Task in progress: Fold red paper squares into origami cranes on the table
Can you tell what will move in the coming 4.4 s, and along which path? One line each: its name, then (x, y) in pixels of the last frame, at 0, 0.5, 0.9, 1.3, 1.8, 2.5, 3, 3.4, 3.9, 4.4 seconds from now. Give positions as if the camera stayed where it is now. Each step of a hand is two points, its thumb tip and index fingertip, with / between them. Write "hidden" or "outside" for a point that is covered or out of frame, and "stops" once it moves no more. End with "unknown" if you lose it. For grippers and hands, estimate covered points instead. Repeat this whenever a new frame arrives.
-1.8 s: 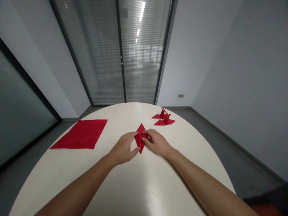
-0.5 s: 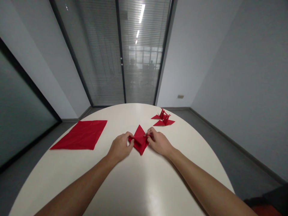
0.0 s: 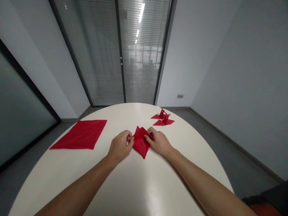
left hand: (131, 138)/(131, 139) (132, 138)/(132, 139) (132, 136)/(131, 138) (134, 137)/(133, 137) (134, 140)/(137, 137) (138, 145)/(141, 142) (138, 145)/(143, 142) (139, 145)/(142, 144) (137, 146)/(144, 142) (138, 145)/(142, 140)
right hand: (146, 136)/(147, 135) (144, 136)/(144, 136) (143, 137)/(143, 136) (143, 137)/(145, 137) (145, 133)/(145, 137) (146, 140)/(143, 139) (143, 143)/(140, 133) (142, 145)/(141, 139) (145, 147)/(140, 139) (143, 142)/(142, 142)

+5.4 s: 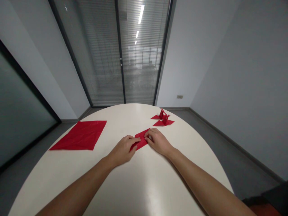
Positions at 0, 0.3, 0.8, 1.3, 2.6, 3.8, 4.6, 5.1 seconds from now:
partly folded red origami paper: (140, 141) (140, 141) (138, 140) (135, 140) (134, 139) (134, 138) (136, 141) (137, 141)
left hand: (135, 146)/(142, 140) (136, 147)/(143, 145) (137, 146)/(144, 142) (136, 146)/(139, 140) (130, 139)/(135, 136) (132, 141)/(135, 140) (134, 141)/(135, 144) (135, 141)/(137, 142)
right hand: (147, 138)/(145, 138) (145, 139)/(142, 139) (143, 145)/(139, 138) (144, 143)/(140, 143) (144, 143)/(138, 143) (146, 140)/(142, 142) stops

